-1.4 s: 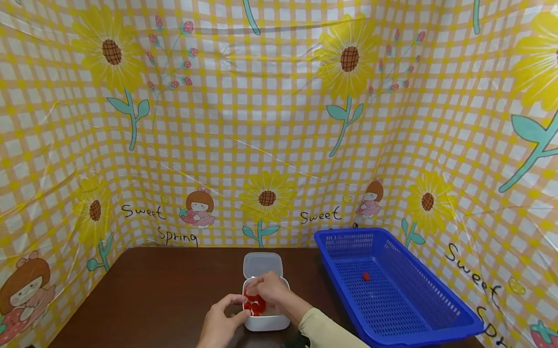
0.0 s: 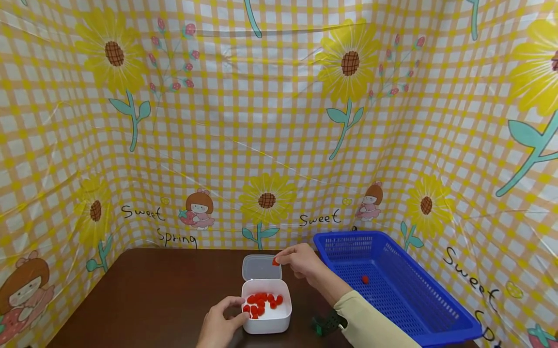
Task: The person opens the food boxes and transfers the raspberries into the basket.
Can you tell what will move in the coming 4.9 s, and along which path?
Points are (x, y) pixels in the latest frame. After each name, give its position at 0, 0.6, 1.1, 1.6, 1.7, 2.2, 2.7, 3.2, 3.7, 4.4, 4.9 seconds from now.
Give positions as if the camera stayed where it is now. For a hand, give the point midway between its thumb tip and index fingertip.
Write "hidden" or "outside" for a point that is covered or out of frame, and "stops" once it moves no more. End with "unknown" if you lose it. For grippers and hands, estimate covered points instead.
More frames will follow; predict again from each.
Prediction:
red raspberry: (276, 262) (296, 248) (316, 240) (335, 241) (338, 241) (348, 249) (354, 259) (350, 278) stops
right hand: (290, 259) (310, 245) (330, 236) (349, 237) (352, 238) (369, 244) (373, 254) (373, 256) (361, 247) (320, 246) (297, 260)

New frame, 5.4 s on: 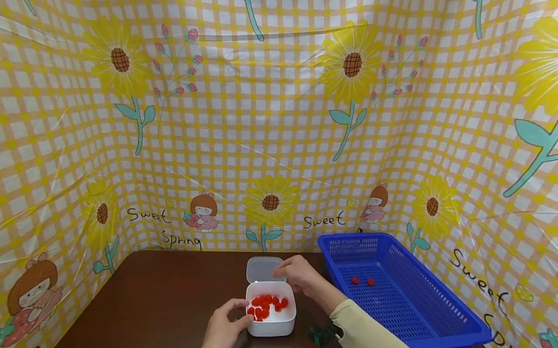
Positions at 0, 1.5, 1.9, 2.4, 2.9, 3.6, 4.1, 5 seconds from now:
right hand: (288, 272) (273, 297) (269, 300) (267, 302) (267, 302) (268, 303) (268, 301) (266, 293)

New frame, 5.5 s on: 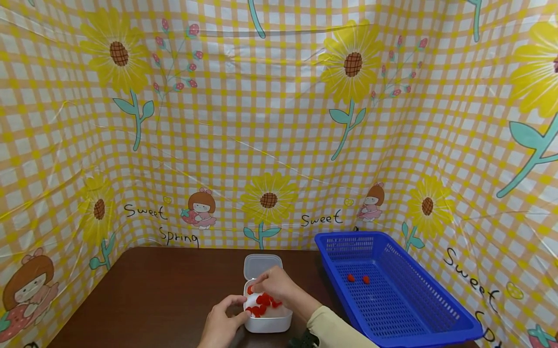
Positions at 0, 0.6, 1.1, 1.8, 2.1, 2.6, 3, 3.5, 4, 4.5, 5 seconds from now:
red raspberry: (250, 290) (267, 270) (290, 252) (324, 244) (337, 248) (352, 260) (359, 267) hidden hidden hidden (387, 307)
right hand: (267, 286) (283, 267) (306, 250) (339, 241) (351, 246) (368, 259) (377, 265) (368, 260) (336, 249) (316, 253) (299, 264)

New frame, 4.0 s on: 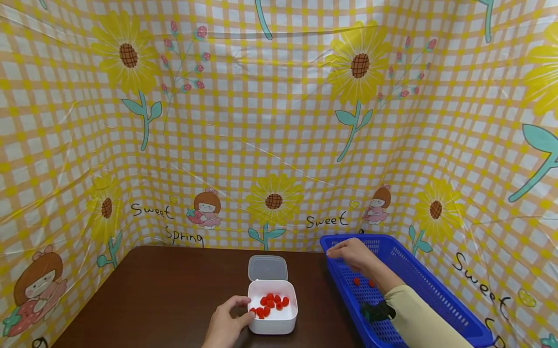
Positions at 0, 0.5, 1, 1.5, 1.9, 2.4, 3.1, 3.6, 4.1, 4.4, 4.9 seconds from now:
right hand: (341, 252) (321, 255) (304, 266) (288, 277) (279, 282) (271, 293) (266, 302) (266, 307) stops

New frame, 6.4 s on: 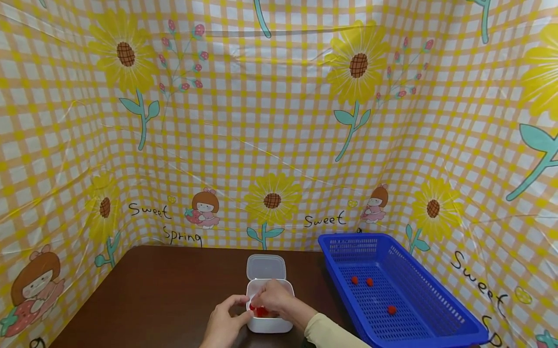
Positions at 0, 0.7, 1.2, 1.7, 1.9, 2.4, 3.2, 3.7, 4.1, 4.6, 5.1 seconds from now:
red raspberry: (253, 306) (256, 291) (267, 274) (296, 255) (312, 252) (344, 256) (360, 270) (365, 275) (367, 278) (359, 301) (359, 301)
right hand: (268, 304) (271, 288) (282, 272) (310, 253) (326, 248) (358, 254) (378, 263) (383, 269) (385, 271) (379, 264) (341, 252)

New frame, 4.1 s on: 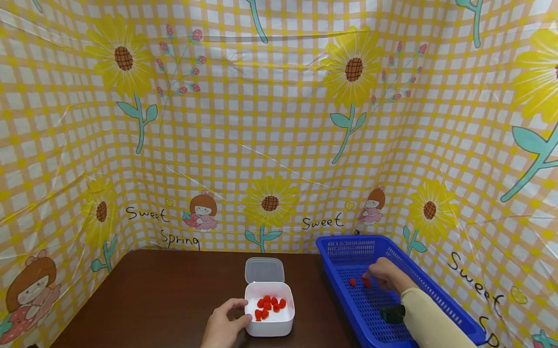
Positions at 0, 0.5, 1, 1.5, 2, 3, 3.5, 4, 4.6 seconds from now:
red raspberry: (364, 279) (356, 303) stops
right hand: (382, 272) (376, 266) (339, 254) (312, 258) (294, 277) (283, 293) (278, 296) (273, 298) (269, 300)

